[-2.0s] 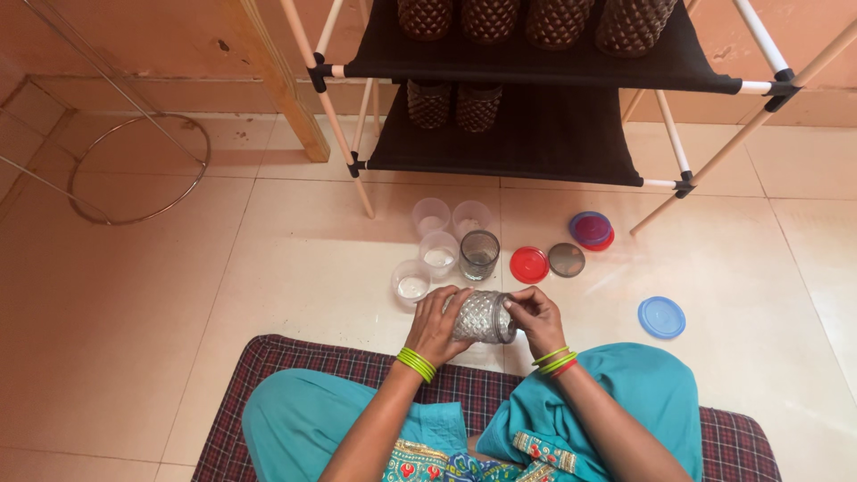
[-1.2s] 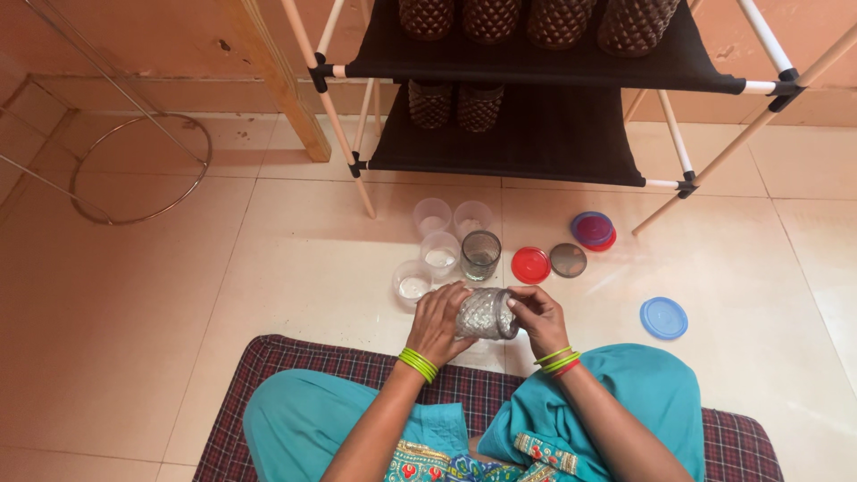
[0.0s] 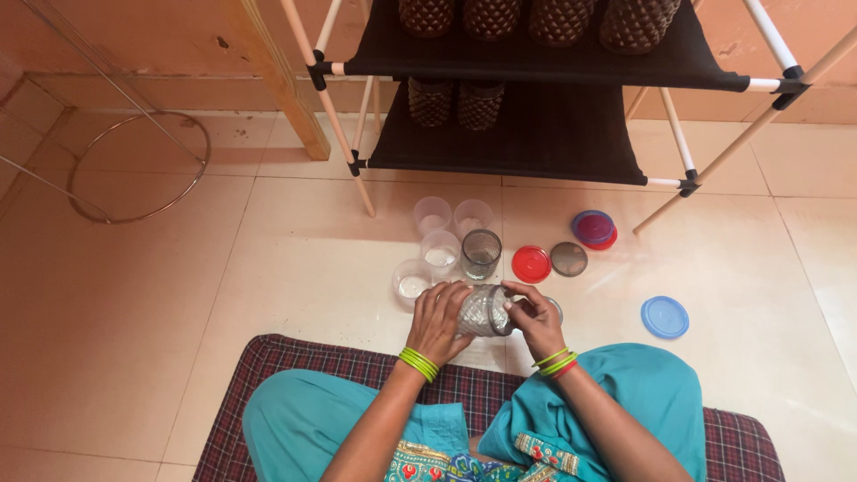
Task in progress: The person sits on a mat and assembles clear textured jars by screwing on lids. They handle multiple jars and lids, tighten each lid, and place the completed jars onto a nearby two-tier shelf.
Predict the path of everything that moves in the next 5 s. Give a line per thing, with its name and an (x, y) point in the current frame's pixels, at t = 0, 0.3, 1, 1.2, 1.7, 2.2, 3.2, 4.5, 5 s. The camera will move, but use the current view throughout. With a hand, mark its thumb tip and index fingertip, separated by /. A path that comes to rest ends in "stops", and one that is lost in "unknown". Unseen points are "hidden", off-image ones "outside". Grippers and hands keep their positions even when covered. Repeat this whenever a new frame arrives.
clear diamond-textured jar: (482, 311) (481, 313) (482, 315) (479, 315) (484, 311) (485, 313) (478, 314) (480, 312) (443, 292)
left hand: (469, 336)/(469, 285) (466, 340)/(468, 286) (466, 335)/(468, 287) (467, 339)/(470, 292) (469, 338)/(472, 289) (469, 337)/(472, 288) (465, 336)/(477, 287) (476, 341)/(462, 280) (457, 303)/(434, 272)
right hand: (507, 307)/(505, 288) (506, 305)/(502, 290) (504, 305)/(504, 293) (505, 306)/(502, 292) (509, 305)/(507, 288) (509, 304)/(508, 293) (502, 308)/(502, 296) (521, 291)/(518, 292) (527, 321)/(537, 294)

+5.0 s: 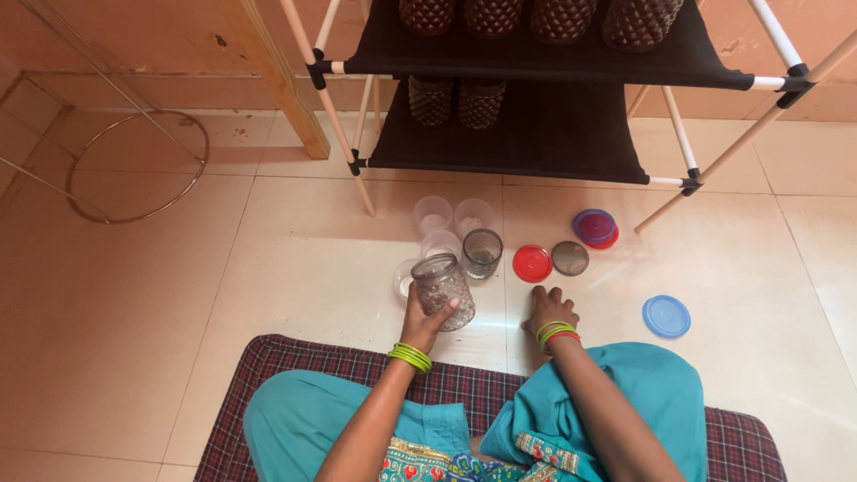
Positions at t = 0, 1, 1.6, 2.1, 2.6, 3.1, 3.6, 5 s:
clear diamond-textured jar: (443, 292) (482, 316) (487, 323) (491, 326) (494, 330) (496, 329) (493, 328) (490, 327)
left hand: (457, 303)/(434, 272) (487, 329)/(480, 292) (493, 343)/(489, 303) (494, 348)/(488, 299) (494, 349)/(491, 307) (499, 356)/(489, 304) stops
right hand: (527, 321)/(537, 294) (518, 296)/(516, 282) (514, 299)/(514, 279) (513, 294)/(513, 286) (509, 297)/(514, 291) (513, 292)/(518, 288) (515, 291)/(520, 288) (510, 301)/(512, 287)

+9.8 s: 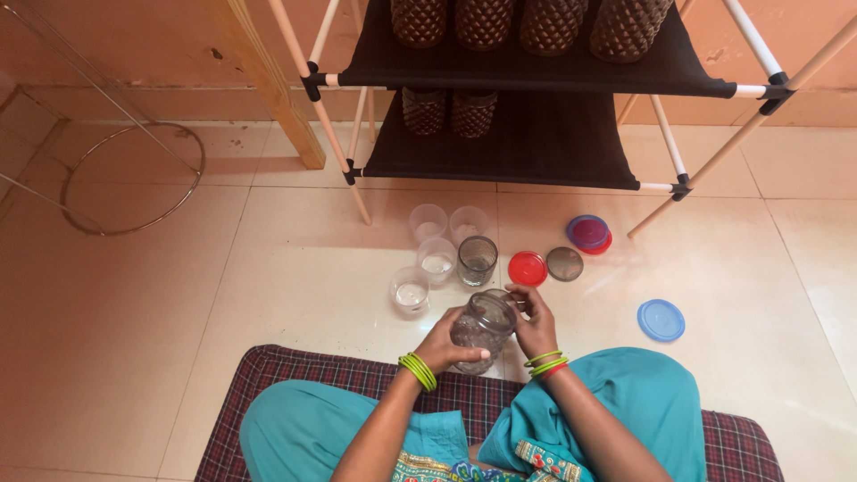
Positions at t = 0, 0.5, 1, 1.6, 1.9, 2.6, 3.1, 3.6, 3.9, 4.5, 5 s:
clear diamond-textured jar: (482, 332) (482, 334) (488, 340) (468, 315) (473, 319) (470, 317) (473, 318) (465, 310) (471, 316) stops
left hand: (484, 357)/(476, 307) (485, 361)/(477, 313) (489, 366)/(483, 320) (480, 350)/(453, 292) (482, 358)/(462, 298) (474, 351)/(456, 296) (479, 359)/(460, 298) (474, 347)/(449, 293) (476, 354)/(454, 296) (472, 344)/(451, 293) (469, 349)/(454, 298)
right hand: (508, 305)/(510, 291) (501, 311)/(503, 296) (502, 306)/(506, 301) (486, 328)/(484, 316) (486, 324)/(496, 329) (487, 322)/(491, 325) (490, 319)/(493, 324) (493, 320)/(490, 314) (489, 319)/(491, 322) stops

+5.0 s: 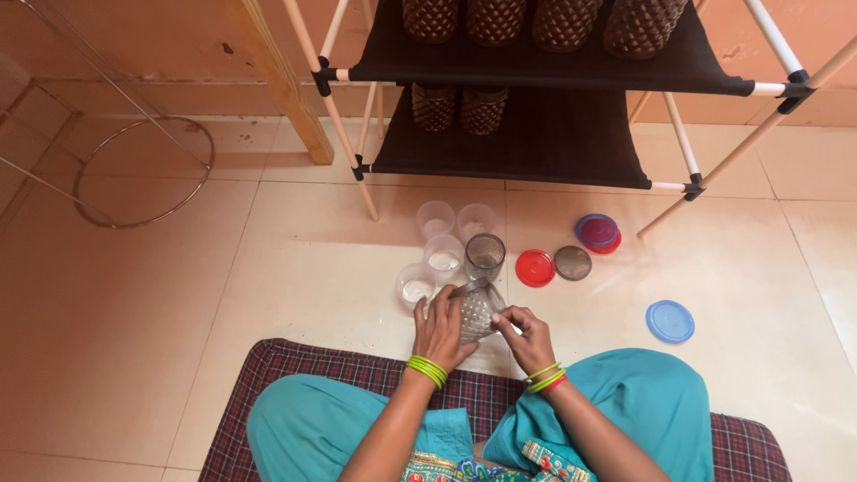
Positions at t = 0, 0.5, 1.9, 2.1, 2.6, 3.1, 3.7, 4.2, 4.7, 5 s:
clear diamond-textured jar: (477, 312) (477, 312) (482, 319) (486, 325) (466, 312) (458, 311) (464, 314) (466, 316) stops
smoky grey screw lid: hidden hidden hidden hidden (524, 297) (505, 311) stops
left hand: (475, 347)/(460, 296) (481, 349)/(459, 294) (491, 348)/(472, 296) (471, 333)/(489, 311) (471, 326)/(465, 288) (454, 315)/(439, 283) (459, 314)/(445, 287) (462, 317)/(448, 290) stops
right hand: (496, 319)/(495, 321) (499, 319)/(493, 315) (524, 303)/(515, 290) (530, 301)/(506, 282) (532, 302)/(523, 273) (507, 332)/(506, 283) (498, 343)/(499, 289) (499, 346)/(500, 292) stops

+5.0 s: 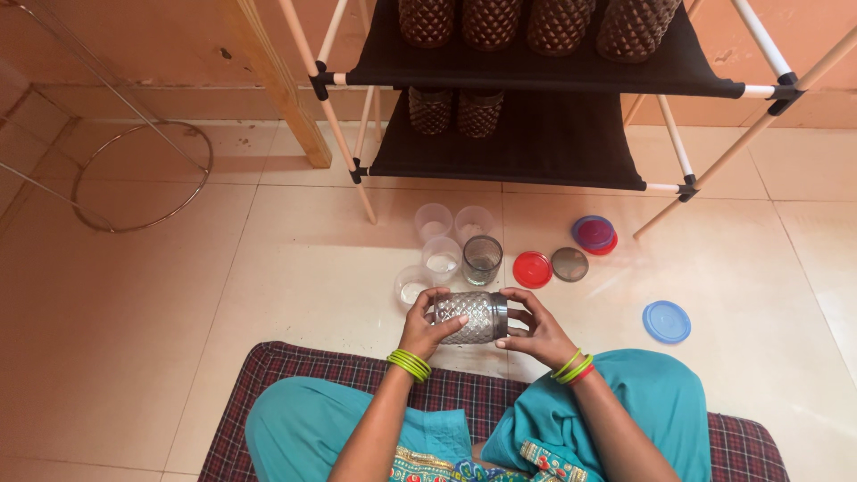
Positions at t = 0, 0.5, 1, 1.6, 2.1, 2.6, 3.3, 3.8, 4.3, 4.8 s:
clear diamond-textured jar: (469, 317) (470, 322) (474, 321) (461, 314) (466, 317) (470, 321) (487, 323) (490, 328) (486, 327) (481, 324)
smoky grey screw lid: (499, 317) (502, 322) (509, 322) (492, 321) (495, 325) (502, 330) (520, 324) (518, 329) (515, 330) (512, 324)
left hand: (464, 320)/(447, 291) (468, 330)/(449, 294) (476, 341)/(455, 289) (445, 302)/(438, 281) (443, 301)/(445, 280) (457, 321)/(449, 282) (482, 333)/(461, 286) (491, 349)/(471, 297) (487, 342)/(464, 294) (474, 320)/(455, 286)
right hand: (500, 345)/(502, 293) (503, 346)/(502, 297) (510, 324)/(500, 300) (486, 351)/(493, 298) (489, 352)/(497, 298) (497, 333)/(493, 299) (522, 311)/(512, 298) (523, 302)/(503, 303) (517, 304)/(497, 304) (510, 312)/(504, 298)

